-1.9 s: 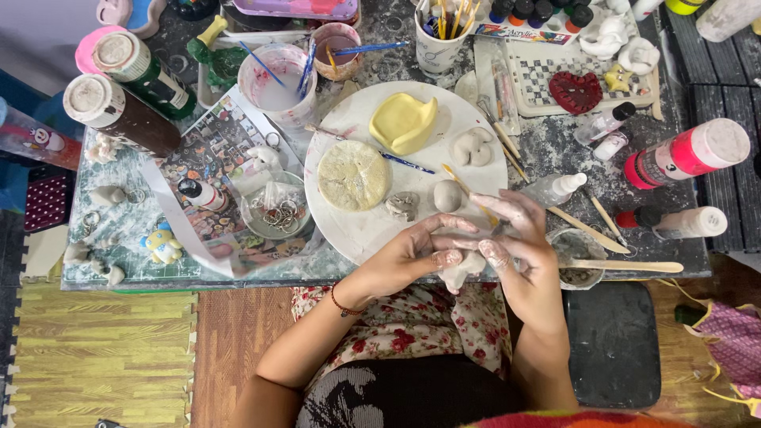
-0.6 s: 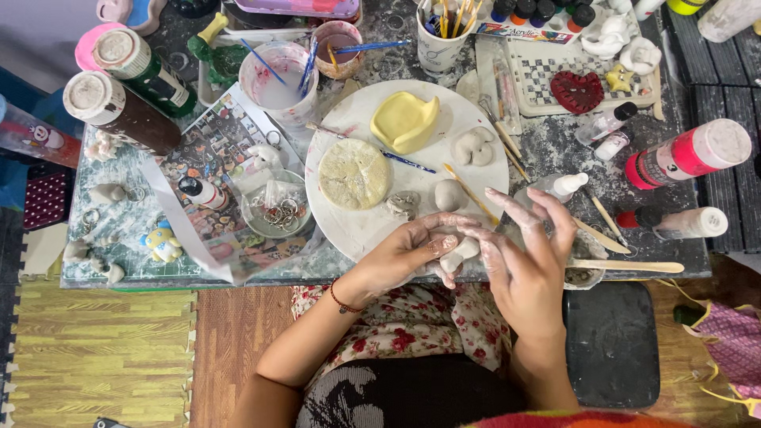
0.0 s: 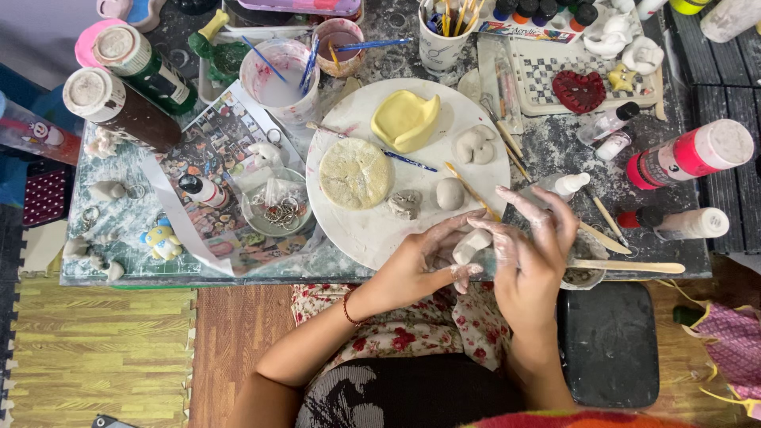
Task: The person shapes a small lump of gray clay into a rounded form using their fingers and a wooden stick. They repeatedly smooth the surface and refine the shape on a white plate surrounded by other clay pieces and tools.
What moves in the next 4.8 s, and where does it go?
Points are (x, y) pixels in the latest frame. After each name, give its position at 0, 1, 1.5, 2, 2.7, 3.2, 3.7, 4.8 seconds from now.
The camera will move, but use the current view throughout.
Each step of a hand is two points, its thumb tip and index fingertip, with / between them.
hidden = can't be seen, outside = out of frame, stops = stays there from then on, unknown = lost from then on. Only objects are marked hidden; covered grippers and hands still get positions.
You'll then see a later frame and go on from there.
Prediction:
small gray clay heart: (471, 246) (452, 239) (454, 246) (454, 247) (464, 250) (464, 250) (454, 245) (456, 239)
left hand: (469, 270)/(477, 216) (461, 258)/(472, 218) (460, 262)/(478, 218) (462, 261)/(471, 217) (462, 267)/(470, 227) (463, 269)/(468, 228) (463, 275)/(479, 237) (436, 230)/(466, 223)
right hand: (496, 229)/(480, 219) (451, 272)/(454, 241) (452, 273)/(456, 241) (455, 281)/(475, 234) (448, 259)/(471, 232) (484, 231)/(477, 224) (464, 238)/(459, 219) (480, 244)/(483, 209)

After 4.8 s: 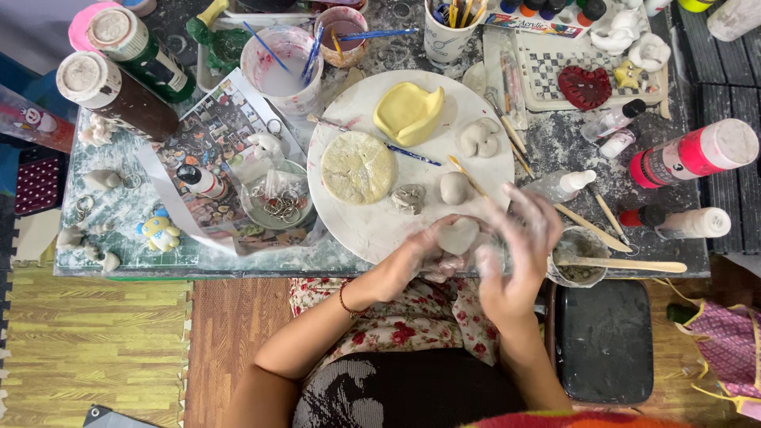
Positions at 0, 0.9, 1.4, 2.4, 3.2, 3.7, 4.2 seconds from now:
left hand: (438, 225)/(467, 219) (430, 249)/(442, 208) (430, 229)/(458, 234) (434, 245)/(448, 212) (424, 226)/(451, 226) (438, 223)/(466, 244) (429, 234)/(453, 226)
right hand: (484, 241)/(488, 205) (455, 300)/(447, 252) (467, 286)/(470, 249) (442, 253)/(467, 226) (454, 236)/(467, 221) (485, 225)/(468, 222) (438, 243)/(462, 216)

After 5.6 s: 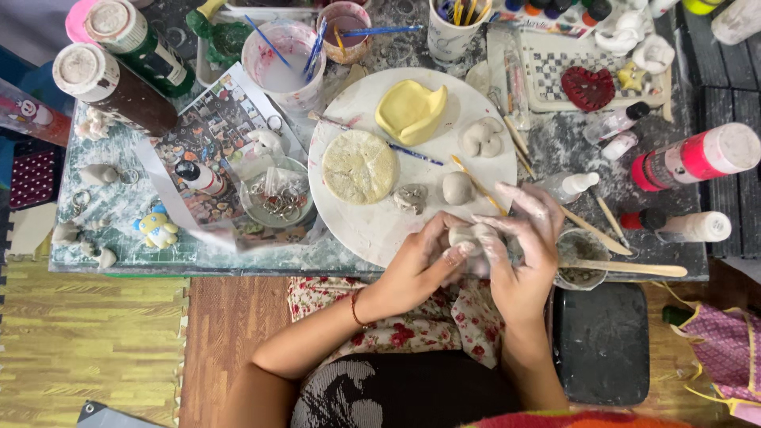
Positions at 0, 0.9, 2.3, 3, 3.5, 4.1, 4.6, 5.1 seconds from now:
small gray clay heart: (466, 239) (485, 270) (481, 282) (468, 271) (469, 269) (474, 268) stops
left hand: (467, 249)/(471, 233) (470, 279)/(478, 255) (466, 292)/(471, 266) (467, 277)/(471, 255) (467, 281)/(472, 256) (472, 278)/(476, 257) (469, 277)/(475, 256) (475, 282)/(475, 224)
right hand: (479, 230)/(483, 218) (489, 285)/(496, 258) (488, 297)/(503, 254) (463, 293)/(481, 264) (457, 292)/(503, 226) (459, 282)/(503, 229) (458, 279)/(500, 223) (460, 286)/(476, 247)

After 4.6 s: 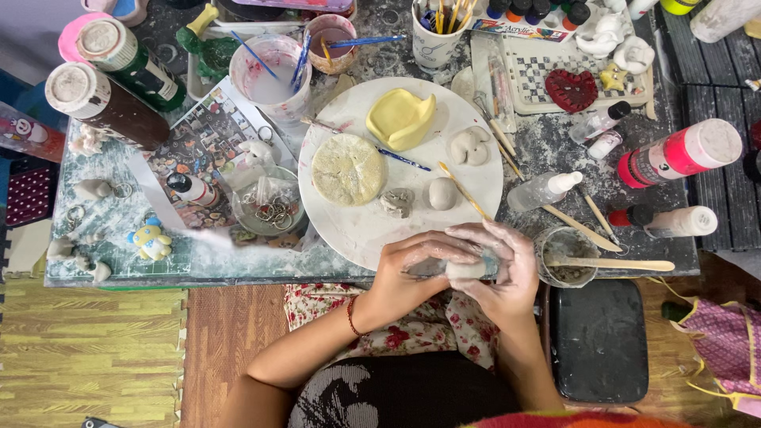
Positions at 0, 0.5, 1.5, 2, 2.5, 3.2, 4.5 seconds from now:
small gray clay heart: (466, 270) (468, 266) (465, 263) (461, 253) (457, 239) (455, 239) (447, 235)
clear spray bottle with white nozzle: (542, 191) (542, 191) (542, 191) (542, 191) (543, 192) (508, 294) (546, 299)
left hand: (461, 278)/(466, 257) (468, 282)/(466, 225) (462, 270)/(456, 204) (459, 266)/(451, 199) (456, 253)/(447, 199) (444, 256)/(456, 216) (451, 250)/(452, 226)
right hand: (450, 280)/(490, 223) (453, 287)/(466, 248) (453, 293)/(468, 243) (493, 271)/(540, 204) (527, 194)/(565, 191) (477, 293)/(512, 273) (521, 279)/(575, 284)

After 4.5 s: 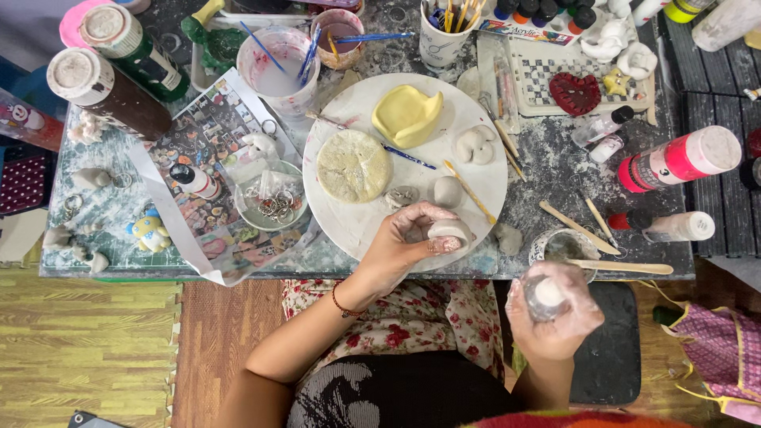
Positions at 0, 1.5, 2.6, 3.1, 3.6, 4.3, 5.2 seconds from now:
small gray clay heart: (448, 233) (431, 239) stops
clear spray bottle with white nozzle: (546, 297) (511, 302) (536, 204) stops
left hand: (452, 248)/(453, 224) (411, 187)/(469, 187) (409, 189)/(463, 182) (406, 190)/(465, 183) stops
right hand: (520, 278)/(575, 283) (482, 298)/(506, 280) (463, 258)/(466, 230) (440, 295)/(436, 235) (430, 291)/(428, 235) (435, 291)/(434, 230) (442, 304)/(443, 249)

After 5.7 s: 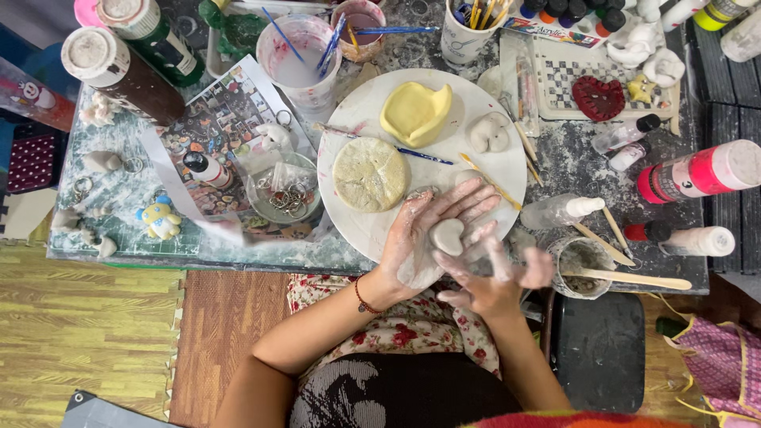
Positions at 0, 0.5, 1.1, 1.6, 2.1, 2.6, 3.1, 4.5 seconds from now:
small gray clay heart: (447, 237) (445, 236) (448, 235) (449, 235) (448, 241) (458, 254) (456, 262) (490, 229)
left hand: (423, 194)/(481, 183) (437, 211)/(478, 180) (454, 234)/(478, 181) (455, 229)/(478, 180) (442, 213)/(485, 182) (436, 227)/(489, 177) (438, 231)/(482, 175) (482, 251)/(497, 220)
right hand: (437, 297)/(442, 252) (459, 292)/(472, 245) (437, 277)/(451, 271) (456, 288)/(465, 245) (447, 276)/(471, 241) (447, 273)/(472, 240) (442, 274)/(464, 244) (506, 243)/(526, 226)

